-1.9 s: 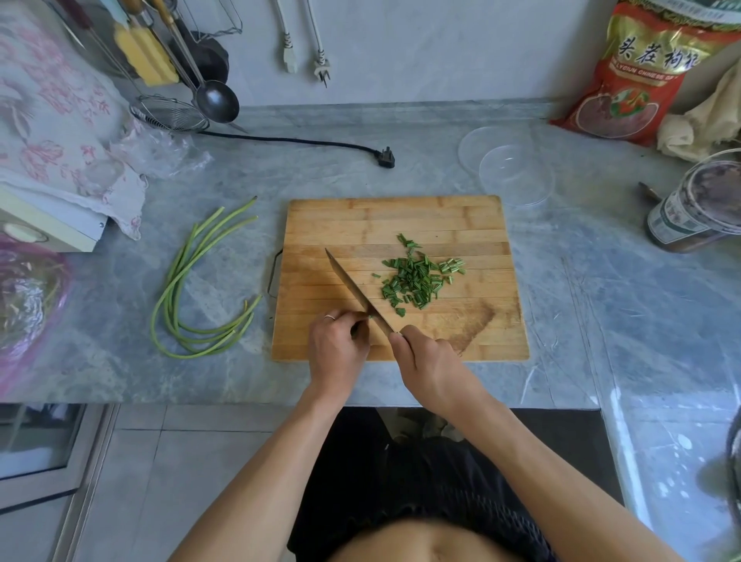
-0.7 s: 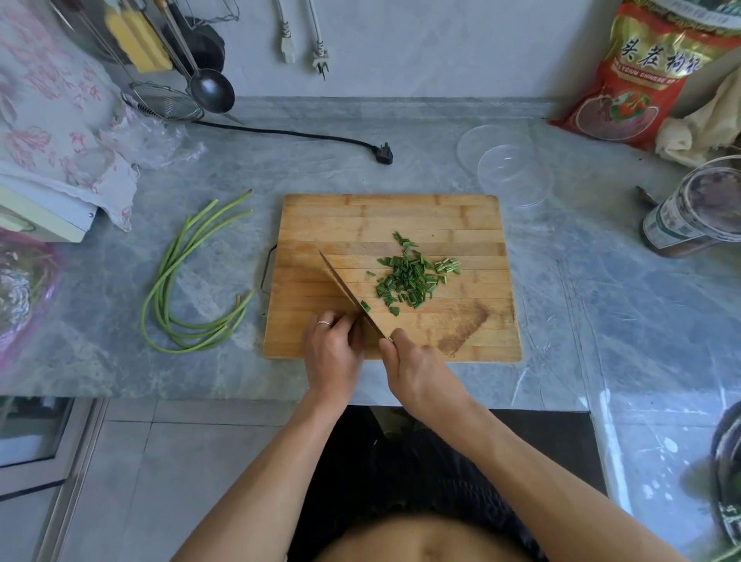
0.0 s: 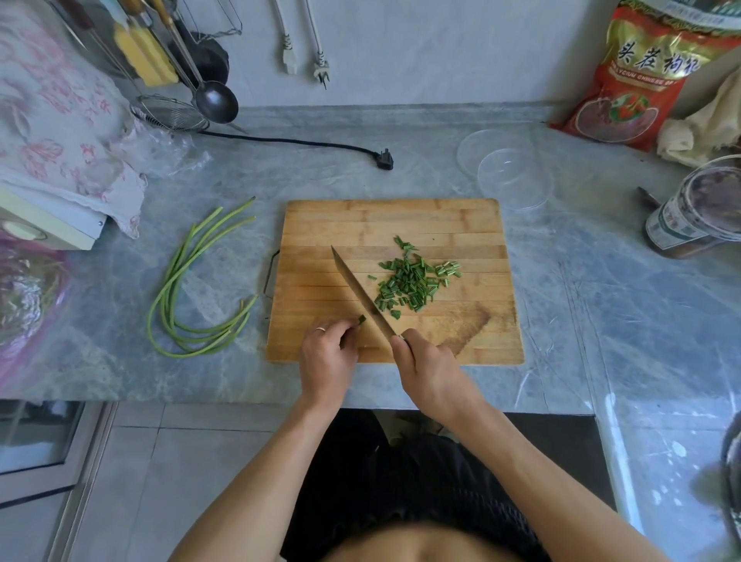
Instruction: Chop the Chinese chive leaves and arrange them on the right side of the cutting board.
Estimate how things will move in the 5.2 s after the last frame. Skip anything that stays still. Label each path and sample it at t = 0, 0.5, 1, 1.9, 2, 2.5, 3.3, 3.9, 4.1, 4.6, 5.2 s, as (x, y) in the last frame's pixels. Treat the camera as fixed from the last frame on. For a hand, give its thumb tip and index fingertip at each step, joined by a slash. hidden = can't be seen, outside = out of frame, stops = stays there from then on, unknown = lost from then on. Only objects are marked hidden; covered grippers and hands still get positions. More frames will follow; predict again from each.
cleaver with blue handle: (365, 298) (351, 304) (345, 306) (340, 293) (348, 305) (379, 276) (358, 299) (343, 288) (347, 295) (382, 276) (366, 293)
left hand: (350, 332)/(354, 327) (351, 330)/(353, 326) (348, 331)/(352, 329) (350, 330)/(354, 330) (346, 331)/(353, 326) (361, 321)/(363, 318) stops
right hand: (394, 338)/(407, 361) (382, 342)/(390, 359) (378, 344)/(392, 363) (366, 332)/(379, 346) (372, 343)/(385, 359) (405, 315)/(419, 341) (385, 335)/(395, 354) (369, 317)/(376, 341) (371, 334)/(382, 349) (406, 312)/(417, 338) (394, 331)/(406, 356)

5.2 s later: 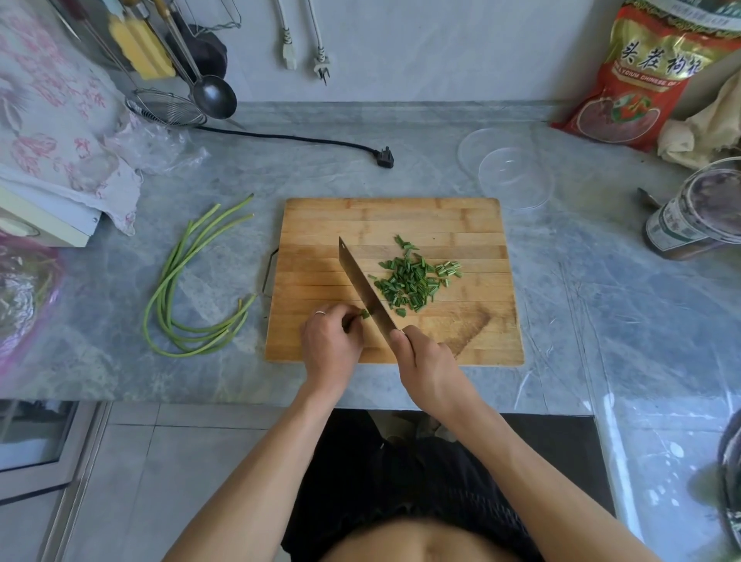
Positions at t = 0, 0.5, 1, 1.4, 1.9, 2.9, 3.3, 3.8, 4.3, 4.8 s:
cleaver with blue handle: (367, 293) (363, 295) (351, 303) (345, 291) (378, 274) (371, 297) (366, 295) (354, 305) (344, 295) (350, 279)
left hand: (357, 320)/(363, 318) (353, 322)/(358, 322) (355, 320)/(354, 332) (355, 319)/(358, 327) (358, 319)/(360, 319) (348, 326)/(354, 319) (353, 328)/(355, 324) (355, 321)/(360, 319) (356, 327)/(361, 328) (355, 325)/(360, 326)
right hand: (396, 332)/(407, 357) (391, 335)/(402, 358) (378, 339)/(385, 354) (369, 333)/(381, 346) (402, 312)/(413, 338) (396, 335)/(407, 358) (396, 336)/(407, 362) (387, 341)/(400, 361) (371, 334)/(384, 349) (375, 312)/(384, 335)

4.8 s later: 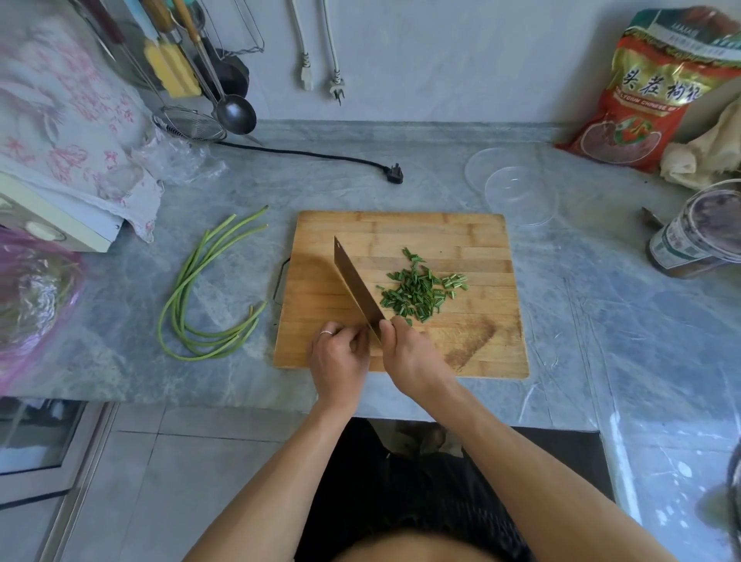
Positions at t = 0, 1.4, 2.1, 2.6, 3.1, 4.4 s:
cleaver with blue handle: (359, 289) (372, 307) (351, 315) (352, 313) (340, 300) (379, 267)
left hand: (362, 334)/(367, 335) (354, 330)/(359, 324) (358, 334)/(360, 333) (353, 336)/(356, 334) (353, 339)/(359, 338) (345, 312)/(351, 308)
right hand: (382, 320)/(390, 343) (398, 345)/(409, 368) (385, 351)/(400, 370) (385, 349)/(397, 368) (371, 331)/(380, 351) (403, 298)/(406, 329)

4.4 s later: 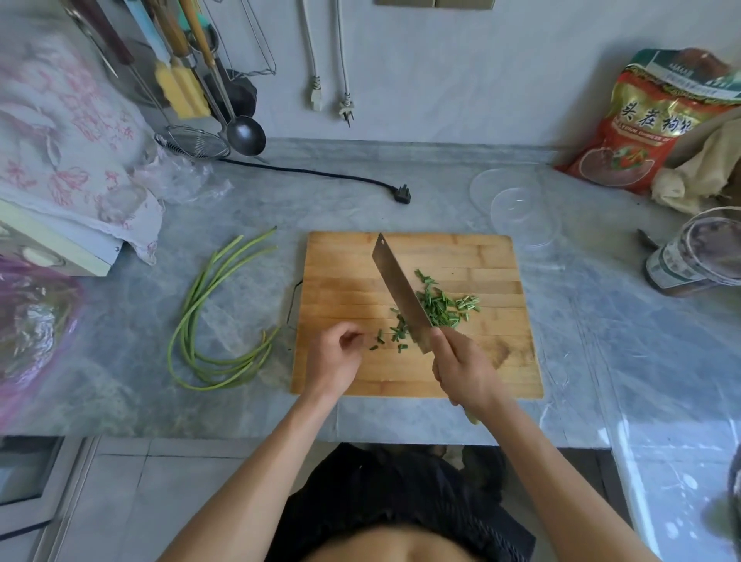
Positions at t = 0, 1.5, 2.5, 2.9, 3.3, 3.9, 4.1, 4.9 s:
cleaver with blue handle: (404, 295) (394, 323) (405, 322) (406, 321) (417, 306) (455, 281) (436, 318) (497, 269)
pile of chopped chive leaves: (439, 309) (439, 311) (452, 306) (457, 304) (464, 301) (484, 297) (467, 295) (460, 311)
left hand: (364, 336)/(370, 333) (320, 343)/(312, 310) (360, 325)/(348, 304) (373, 324)/(359, 304) (379, 324)/(362, 306) (393, 301)/(376, 285) (391, 298)/(373, 285) (468, 270)/(441, 256)
right hand: (430, 326)/(432, 357) (428, 337)/(425, 362) (438, 339)/(445, 368) (439, 336)/(442, 363) (445, 325)/(448, 352) (481, 302)/(481, 329) (472, 330)/(474, 357) (520, 306)/(515, 313)

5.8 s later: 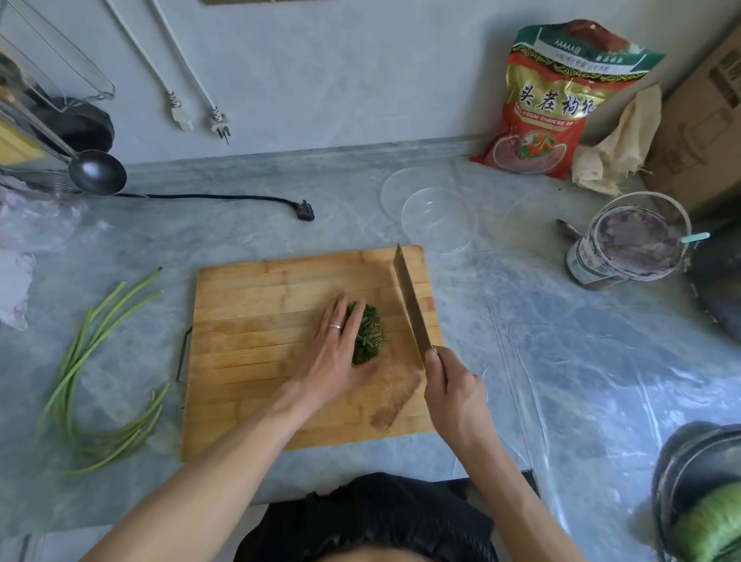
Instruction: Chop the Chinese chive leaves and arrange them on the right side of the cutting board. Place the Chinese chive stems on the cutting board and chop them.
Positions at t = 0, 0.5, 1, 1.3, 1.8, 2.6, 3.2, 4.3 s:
cleaver with blue handle: (413, 308) (396, 309) (349, 348) (339, 360) (367, 317) (389, 311) (386, 313) (173, 350)
bunch of long green chive stems: (71, 377) (71, 377) (71, 377) (71, 377) (71, 377) (71, 377) (71, 377) (79, 390)
left hand: (389, 356)/(358, 297) (359, 308)/(354, 287) (307, 348)/(334, 333) (330, 357)/(368, 335) (294, 335)/(312, 309) (334, 349)/(357, 308) (345, 326)/(349, 333) (137, 453)/(126, 432)
right hand: (432, 355)/(435, 383) (415, 357)/(415, 355) (364, 399)/(391, 378) (365, 407)/(391, 389) (392, 359)/(386, 367) (420, 338)/(415, 371) (413, 351)/(405, 383) (196, 394)/(206, 380)

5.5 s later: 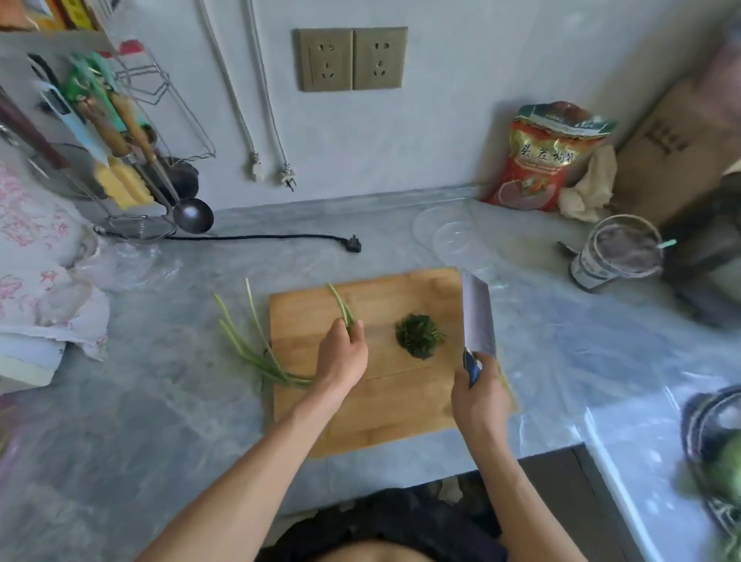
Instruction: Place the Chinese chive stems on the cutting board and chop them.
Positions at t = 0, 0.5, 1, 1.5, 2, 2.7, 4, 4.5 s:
bunch of long green chive stems: (289, 377) (331, 385) (323, 392) (312, 372) (295, 339) (289, 351) (273, 401) (202, 399)
left hand: (356, 317)/(355, 337) (396, 329)/(386, 346) (363, 376)/(372, 375) (339, 362)/(315, 380) (299, 319)/(298, 341) (319, 338)/(316, 331) (294, 395)/(260, 417) (201, 388)/(208, 391)
right hand: (465, 367)/(471, 351) (465, 378)/(470, 371) (378, 344)/(356, 306) (358, 341)/(367, 345) (354, 331)/(354, 323) (354, 331)/(354, 338) (341, 398)/(341, 396) (334, 376)/(333, 385)

